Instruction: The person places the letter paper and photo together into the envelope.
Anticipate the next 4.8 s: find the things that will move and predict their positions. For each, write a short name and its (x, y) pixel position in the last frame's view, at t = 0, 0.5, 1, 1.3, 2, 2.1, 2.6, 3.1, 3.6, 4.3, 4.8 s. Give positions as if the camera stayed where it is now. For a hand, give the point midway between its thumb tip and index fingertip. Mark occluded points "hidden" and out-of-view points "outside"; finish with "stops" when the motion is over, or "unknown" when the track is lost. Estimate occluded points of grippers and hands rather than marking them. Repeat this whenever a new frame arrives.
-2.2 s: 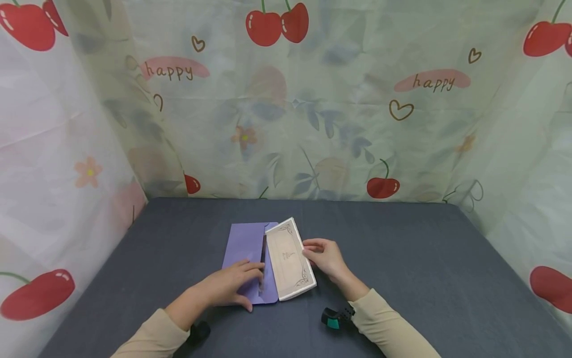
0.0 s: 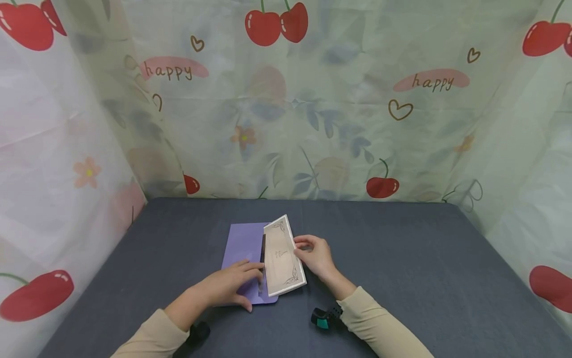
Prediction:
cream letter paper with photo: (282, 257) (280, 258) (276, 258) (275, 259) (273, 259) (273, 259) (272, 260) stops
right hand: (295, 244) (292, 246) (288, 249) (287, 249) (283, 250) (283, 250) (282, 250) (279, 251) (277, 252) stops

